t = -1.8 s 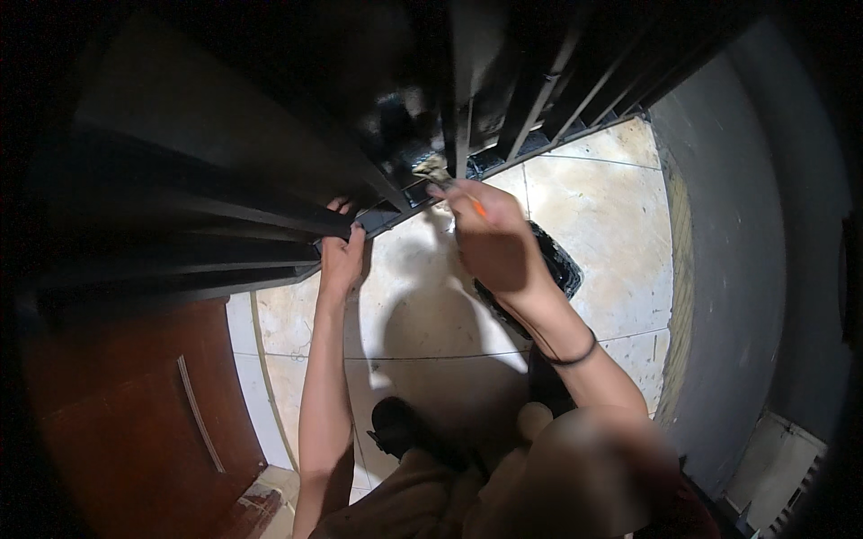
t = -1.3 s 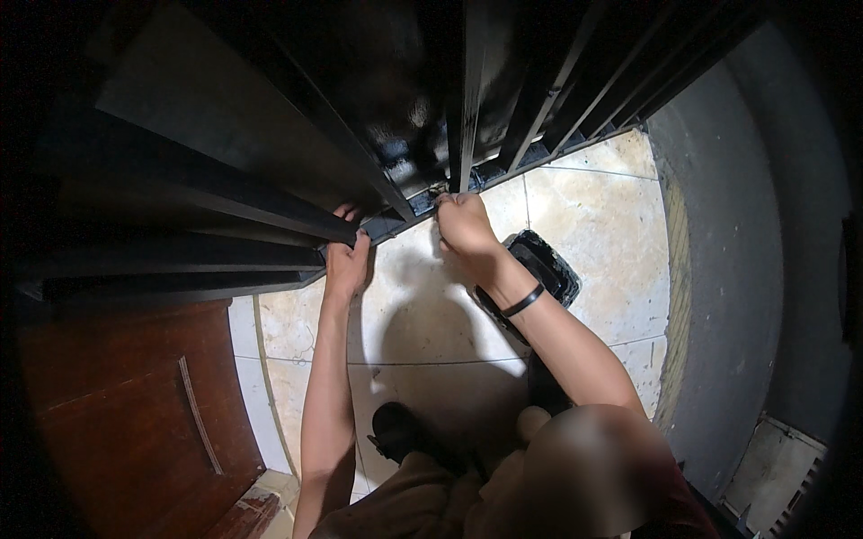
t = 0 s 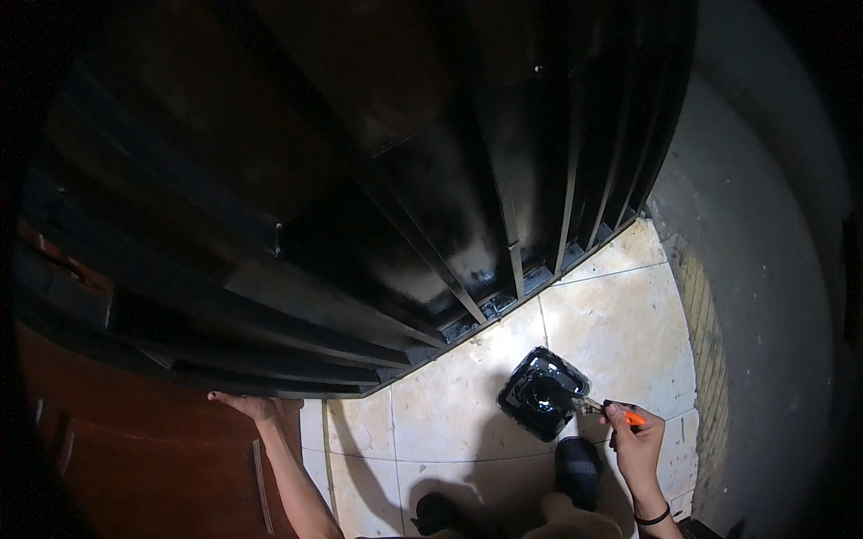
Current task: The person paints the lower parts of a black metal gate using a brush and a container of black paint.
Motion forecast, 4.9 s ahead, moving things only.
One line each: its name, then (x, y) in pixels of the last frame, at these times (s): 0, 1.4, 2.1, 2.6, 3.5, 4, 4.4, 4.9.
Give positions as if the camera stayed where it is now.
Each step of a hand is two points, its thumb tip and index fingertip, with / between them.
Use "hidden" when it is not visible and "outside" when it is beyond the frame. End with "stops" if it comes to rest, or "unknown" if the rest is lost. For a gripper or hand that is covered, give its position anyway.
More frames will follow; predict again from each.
paintbrush with orange-tipped handle: (600, 408) (431, 310) (417, 320) (484, 375) (585, 397) (523, 342) (568, 393) (558, 389)
left hand: (210, 401)/(218, 359) (229, 398)/(244, 349) (228, 402)/(243, 352) (232, 396)/(247, 353) (217, 399)/(232, 357) (215, 399)/(218, 366) (219, 402)/(207, 376) (240, 395)/(213, 378)
right hand: (613, 405)/(606, 414) (443, 348)/(431, 314) (432, 356)/(417, 328) (499, 399)/(494, 379) (593, 393)/(588, 391) (543, 341)/(538, 340) (571, 391)/(572, 387) (555, 391)/(567, 397)

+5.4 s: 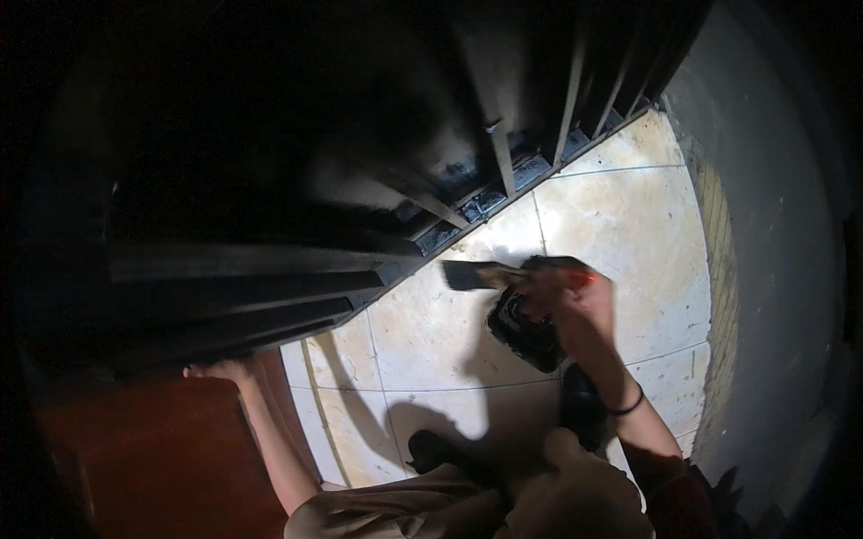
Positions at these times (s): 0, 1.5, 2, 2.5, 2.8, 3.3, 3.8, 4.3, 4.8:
paintbrush with orange-tipped handle: (512, 276) (463, 237) (462, 240) (457, 234) (420, 232) (455, 254) (463, 241) (481, 266) (422, 313)
left hand: (197, 348)/(180, 350) (183, 389)/(183, 332) stops
right hand: (545, 271)/(535, 267) (473, 234)/(462, 232) (464, 245)/(460, 236) (468, 224)/(461, 223) (433, 235)/(433, 226) (462, 254)/(464, 250) (466, 242)/(470, 244) (496, 269)/(489, 268) (436, 334)/(422, 316)

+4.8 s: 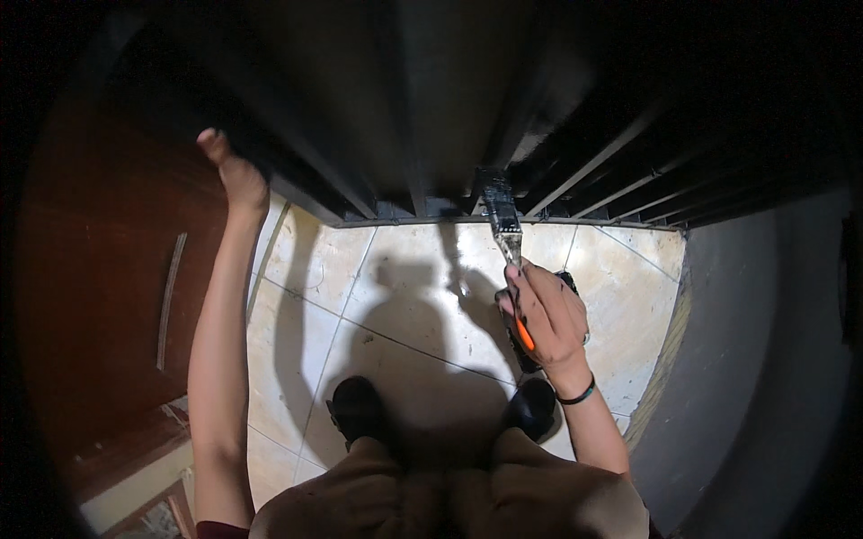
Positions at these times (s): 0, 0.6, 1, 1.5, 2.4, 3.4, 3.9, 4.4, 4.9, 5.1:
paintbrush with orange-tipped handle: (511, 260) (595, 234) (543, 230) (530, 253) (694, 159) (528, 272) (531, 250) (534, 245) (575, 217) (526, 241)
left hand: (229, 138)/(223, 121) (232, 112)/(272, 102) (244, 120)/(278, 105) (252, 121)/(277, 111) (264, 128)/(281, 125) (223, 131)/(252, 110) (191, 141)/(227, 108) (197, 132)/(225, 101) (197, 133)/(232, 105) (198, 132)/(224, 105)
right hand: (504, 286)/(518, 262) (553, 278)/(573, 252) (543, 250)/(554, 233) (539, 266)/(542, 254) (651, 219)/(683, 186) (520, 289)/(533, 273) (517, 282)/(539, 258) (517, 278)/(540, 251) (551, 251)/(579, 215) (516, 278)/(543, 251)

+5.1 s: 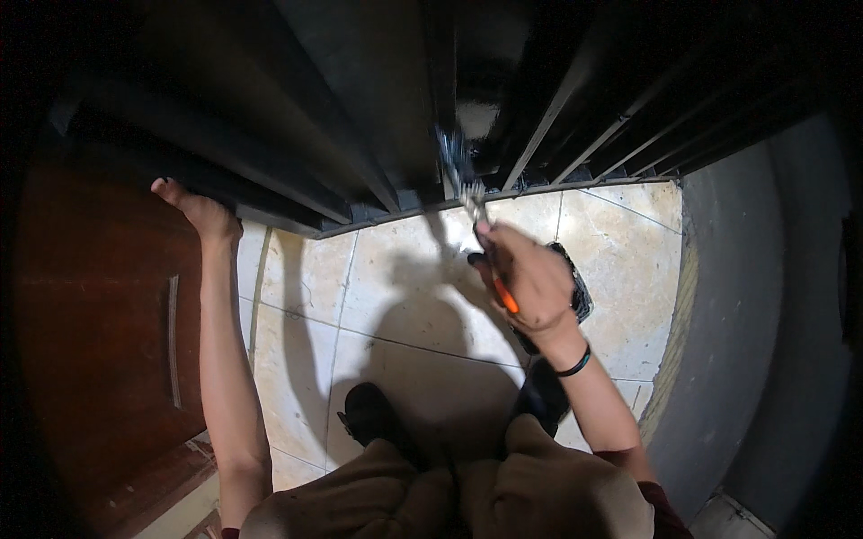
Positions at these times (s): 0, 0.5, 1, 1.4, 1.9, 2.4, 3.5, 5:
paintbrush with orange-tipped handle: (480, 222) (463, 272) (445, 241) (464, 244) (605, 317) (587, 318) (597, 337) (564, 340)
square plastic container of black paint: (564, 290) (564, 290) (564, 290) (564, 290) (564, 290) (564, 290) (564, 290) (554, 321)
left hand: (158, 191)/(180, 157) (154, 204)/(175, 153) (159, 193)/(176, 151) (154, 187)/(180, 145) (169, 128)/(192, 96) (180, 112)/(203, 74) (175, 263)/(180, 215) (522, 276)/(506, 291)
right hand: (480, 261)/(499, 229) (474, 286)/(459, 280) (443, 259)/(435, 266) (469, 259)/(473, 266) (604, 331)/(608, 337) (593, 313)/(591, 316) (607, 334)/(600, 341) (581, 337)/(567, 343)

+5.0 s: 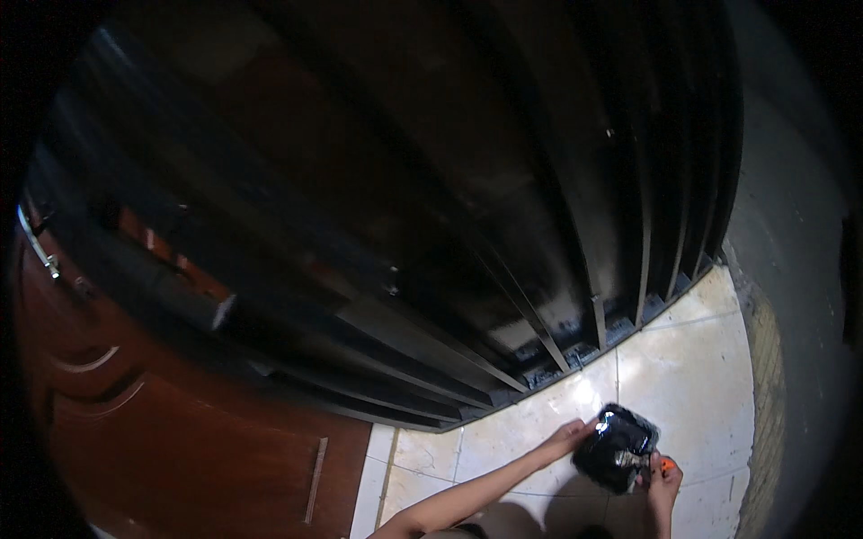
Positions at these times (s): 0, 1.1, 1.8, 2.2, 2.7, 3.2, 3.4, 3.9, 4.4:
paintbrush with orange-tipped handle: (643, 462) (750, 476) (780, 328) (729, 378) (697, 415) (699, 384) (677, 263) hidden hidden
square plastic container of black paint: (615, 447) (675, 472) (711, 344) (671, 409) (650, 421) (658, 439) (658, 439) hidden hidden
left hand: (598, 420)/(591, 437) (650, 434)/(648, 409) (657, 347)/(656, 360) (632, 413)/(639, 418) (631, 415)/(639, 420) (516, 439)/(483, 433) (179, 399)/(167, 394) (122, 254)/(116, 297) (114, 289)/(147, 304)
right hand: (658, 455)/(648, 464) (758, 470)/(762, 494) (803, 303)/(794, 321) (746, 355)/(740, 360) (701, 400)/(694, 406) (688, 383)/(678, 391) (734, 222)/(712, 246) unknown

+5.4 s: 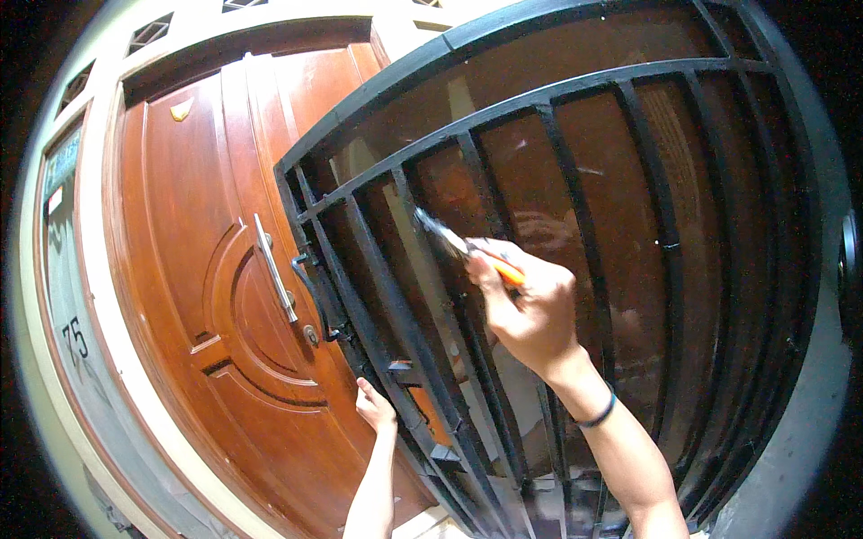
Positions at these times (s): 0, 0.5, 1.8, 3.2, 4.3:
paintbrush with orange-tipped handle: (468, 249) (451, 308) (399, 239) (520, 323) (511, 397)
left hand: (359, 377)/(374, 385) (360, 378)/(377, 391) (369, 375)/(379, 378) (351, 380)/(356, 379) (358, 376)/(363, 374)
right hand: (481, 247)/(479, 235) (447, 323)/(459, 306) (417, 260)/(414, 238) (525, 321)/(520, 316) (517, 403)/(518, 393)

